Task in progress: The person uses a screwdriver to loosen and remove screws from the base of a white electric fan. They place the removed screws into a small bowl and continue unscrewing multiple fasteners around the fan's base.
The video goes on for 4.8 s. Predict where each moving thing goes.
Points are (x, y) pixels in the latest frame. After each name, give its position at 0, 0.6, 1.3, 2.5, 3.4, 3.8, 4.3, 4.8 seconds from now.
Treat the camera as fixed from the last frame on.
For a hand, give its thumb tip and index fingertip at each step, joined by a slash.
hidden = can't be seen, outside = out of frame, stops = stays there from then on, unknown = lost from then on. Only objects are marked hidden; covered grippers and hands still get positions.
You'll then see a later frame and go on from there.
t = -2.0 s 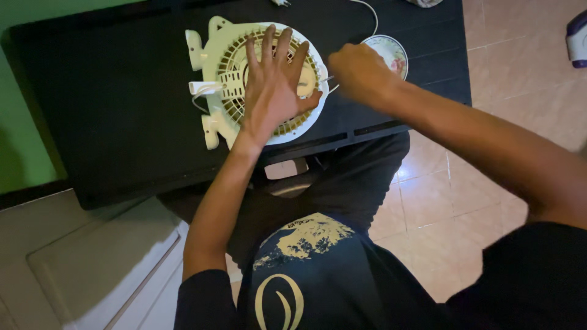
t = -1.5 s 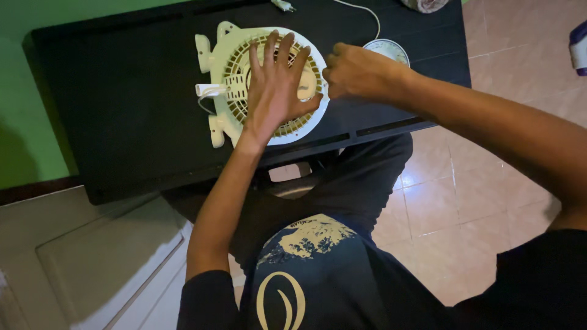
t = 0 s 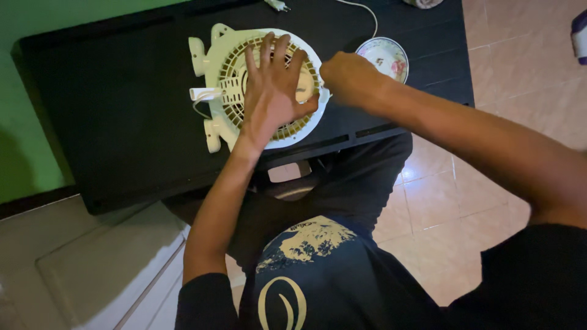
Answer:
white electric fan: (261, 88) (259, 83) (261, 85) (272, 86) (278, 90) (272, 91) (260, 84) (258, 86)
screwdriver: (327, 85) hidden hidden (352, 91) (347, 91) (370, 86) (347, 92) (323, 98)
left hand: (314, 100)/(300, 55) (316, 97)/(299, 52) (317, 97)/(301, 50) (314, 113)/(327, 71) (312, 111)/(327, 75) (329, 113)/(314, 51) (323, 112)/(301, 56) (319, 104)/(299, 54)
right hand: (336, 89)/(333, 81) (340, 90)/(339, 88) (332, 94)/(329, 91) (335, 105)/(343, 97) (332, 104)/(330, 102) (385, 100)/(379, 87) (363, 95)/(354, 90) (345, 115)/(337, 106)

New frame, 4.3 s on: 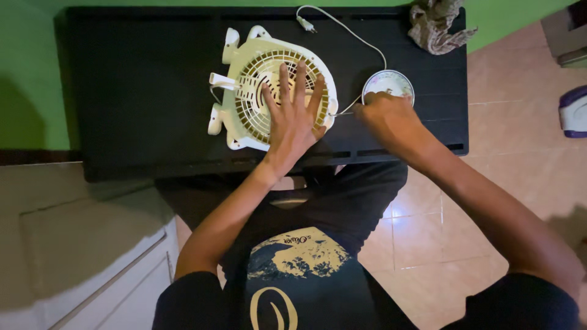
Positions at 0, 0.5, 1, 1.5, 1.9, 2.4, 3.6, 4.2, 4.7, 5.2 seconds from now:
screwdriver: (355, 113) (333, 114) hidden hidden hidden (339, 114) hidden (338, 116) (342, 115) (370, 118)
left hand: (329, 128)/(319, 74) (327, 121)/(318, 71) (327, 125)/(324, 73) (329, 126)/(327, 77) (327, 131)/(326, 77) (326, 126)/(327, 77) (325, 125)/(325, 80) (326, 128)/(325, 80) (325, 127)/(328, 80) (335, 127)/(334, 78)
right hand: (369, 118)/(362, 112) (350, 133)/(344, 124) (345, 133)/(338, 128) (344, 118)/(344, 116) (358, 128)/(352, 121) (358, 124)/(355, 122) (353, 123)/(353, 122) (353, 128)/(350, 125) (349, 117)/(353, 114) (378, 118)/(373, 124)

